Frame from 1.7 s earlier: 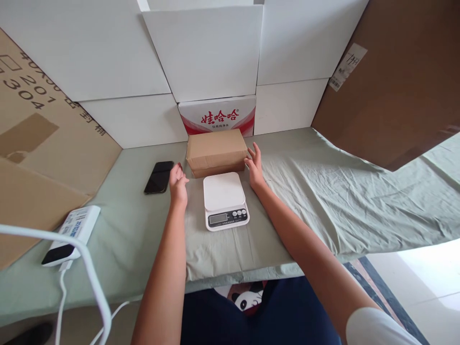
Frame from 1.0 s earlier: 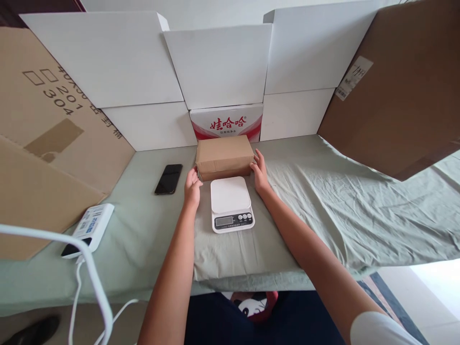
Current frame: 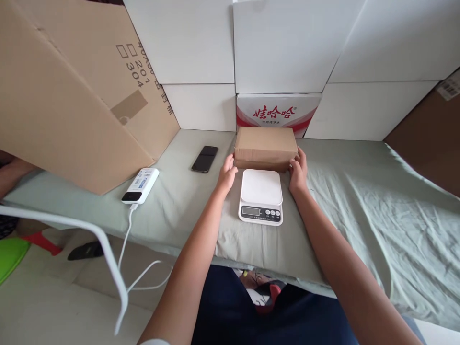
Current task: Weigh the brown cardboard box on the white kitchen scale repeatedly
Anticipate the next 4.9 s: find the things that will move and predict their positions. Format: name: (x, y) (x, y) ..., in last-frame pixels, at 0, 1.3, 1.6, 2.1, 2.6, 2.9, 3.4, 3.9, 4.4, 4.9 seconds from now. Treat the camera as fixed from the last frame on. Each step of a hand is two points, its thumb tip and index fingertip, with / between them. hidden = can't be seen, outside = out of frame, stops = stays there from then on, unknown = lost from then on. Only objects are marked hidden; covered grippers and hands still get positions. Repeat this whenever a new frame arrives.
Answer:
small brown cardboard box: (266, 148) (268, 143) (267, 155) (266, 169) (266, 169) (266, 169) (267, 168) (274, 141) (266, 149) (266, 149)
left hand: (238, 170)/(237, 152) (240, 170)/(236, 150) (231, 190)/(227, 167) (230, 204)/(226, 180) (228, 199)/(217, 175) (227, 197)/(218, 174) (230, 197)/(223, 175) (237, 177)/(235, 153) (241, 166)/(241, 154) (241, 166)/(242, 153)
right hand: (291, 162)/(297, 148) (289, 161)/(306, 143) (293, 184)/(317, 159) (296, 196)/(314, 173) (325, 187)/(343, 168) (315, 188)/(326, 168) (312, 190)/(321, 169) (312, 170)/(323, 146) (291, 159)/(296, 145) (294, 159)/(301, 146)

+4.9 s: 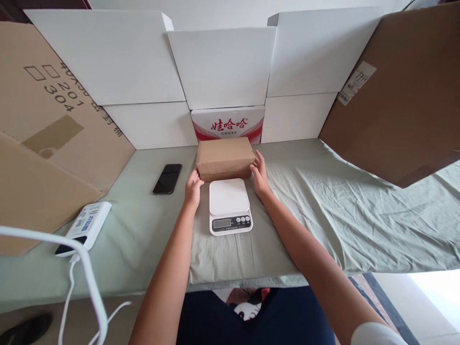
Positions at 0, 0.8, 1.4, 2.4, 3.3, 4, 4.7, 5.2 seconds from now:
small brown cardboard box: (226, 158) (225, 158) (229, 172) (227, 180) (227, 180) (227, 180) (227, 181) (225, 146)
left hand: (204, 180)/(204, 166) (204, 182)/(204, 165) (201, 213)/(192, 189) (192, 222)/(177, 196) (193, 220)/(182, 195) (195, 220)/(184, 196) (198, 220)/(188, 197) (196, 176)/(193, 161)
right hand: (251, 164)/(256, 151) (247, 167)/(253, 151) (258, 197)/(271, 172) (271, 194)/(282, 170) (271, 189)/(274, 170) (270, 189)/(269, 172) (266, 192)/(266, 173) (254, 162)/(257, 144)

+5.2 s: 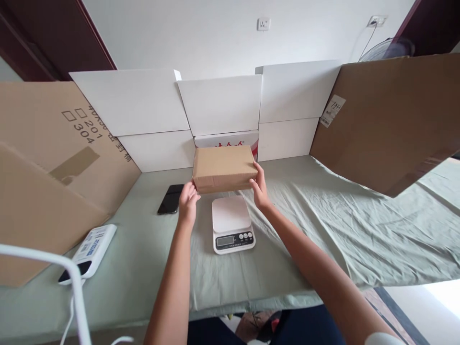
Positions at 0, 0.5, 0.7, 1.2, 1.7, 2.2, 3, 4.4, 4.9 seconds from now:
small brown cardboard box: (225, 168) (225, 178) (225, 177) (225, 178) (226, 178) (225, 178) (225, 178) (229, 201) (229, 201)
left hand: (200, 195)/(197, 182) (204, 199)/(202, 187) (206, 198)/(203, 185) (203, 199)/(196, 184) (203, 199)/(197, 185) (204, 200)/(200, 185) (198, 215)/(190, 197) (186, 239)/(190, 220) (191, 238)/(190, 220)
right hand: (252, 181)/(254, 165) (246, 182)/(249, 169) (245, 182)/(248, 169) (246, 183)/(251, 169) (246, 183)/(251, 168) (246, 183)/(250, 169) (252, 200)/(259, 177) (267, 210)/(268, 190) (264, 211)/(263, 191)

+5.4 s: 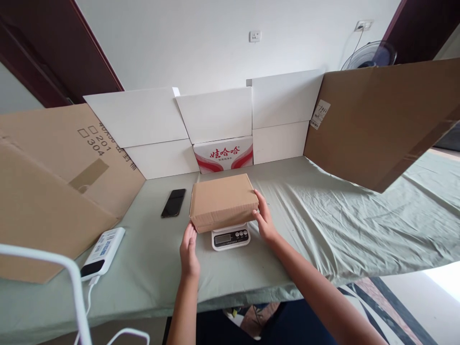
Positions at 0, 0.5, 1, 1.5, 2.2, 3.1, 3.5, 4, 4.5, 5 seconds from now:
small brown cardboard box: (224, 201) (224, 202) (221, 173) (223, 181) (223, 180) (222, 180) (223, 180) (227, 182) (227, 200) (227, 201)
left hand: (191, 235)/(191, 221) (190, 237)/(191, 221) (179, 206)/(192, 188) (190, 197)/(201, 188) (190, 198)/(201, 189) (191, 197)/(200, 189) (192, 197)/(201, 188) (197, 220)/(198, 200) (194, 242)/(195, 219) (193, 242)/(194, 219)
right hand: (254, 210)/(253, 192) (252, 211)/(256, 192) (247, 186)/(251, 169) (243, 184)/(245, 174) (243, 184)/(246, 172) (240, 185)/(244, 172) (239, 186)/(246, 172) (248, 200)/(260, 180) (253, 215)/(261, 193) (252, 217)/(260, 194)

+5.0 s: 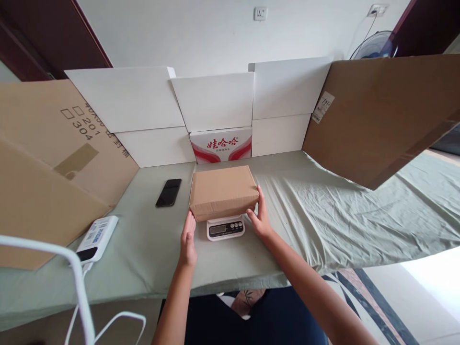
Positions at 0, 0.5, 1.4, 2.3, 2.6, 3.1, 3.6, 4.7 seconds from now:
small brown cardboard box: (224, 192) (222, 191) (221, 191) (222, 190) (222, 190) (222, 189) (222, 189) (219, 171)
left hand: (188, 231)/(189, 208) (187, 231)/(188, 208) (186, 232)/(191, 207) (186, 231)/(190, 207) (186, 231)/(190, 207) (186, 230)/(190, 207) (186, 229)/(190, 208) (191, 185)/(198, 179)
right hand: (247, 209)/(257, 186) (247, 210)/(256, 186) (248, 209)/(255, 185) (254, 204)/(256, 184) (254, 203)/(255, 184) (253, 203)/(255, 184) (251, 203)/(254, 184) (239, 177)/(242, 164)

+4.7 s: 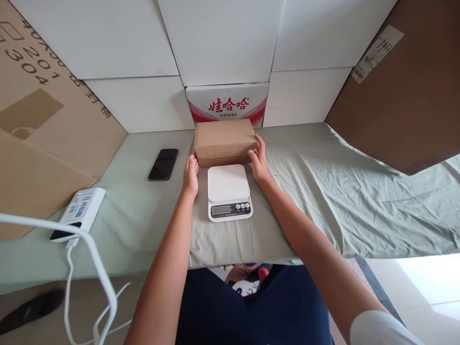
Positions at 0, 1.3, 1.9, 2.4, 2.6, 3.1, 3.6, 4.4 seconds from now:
small brown cardboard box: (225, 142) (226, 140) (227, 164) stops
left hand: (189, 157)/(198, 151) (193, 157)/(198, 150) (180, 210)/(187, 187) (181, 208)/(185, 185) (179, 208)/(184, 184) (183, 207)/(189, 185) (183, 205)/(189, 185) (179, 206)/(184, 183)
right hand: (250, 151)/(254, 135) (246, 154)/(260, 133) (258, 193)/(273, 164) (265, 189)/(278, 161) (273, 183)/(286, 157) (262, 189)/(271, 162) (264, 190)/(271, 163) (268, 187)/(276, 161)

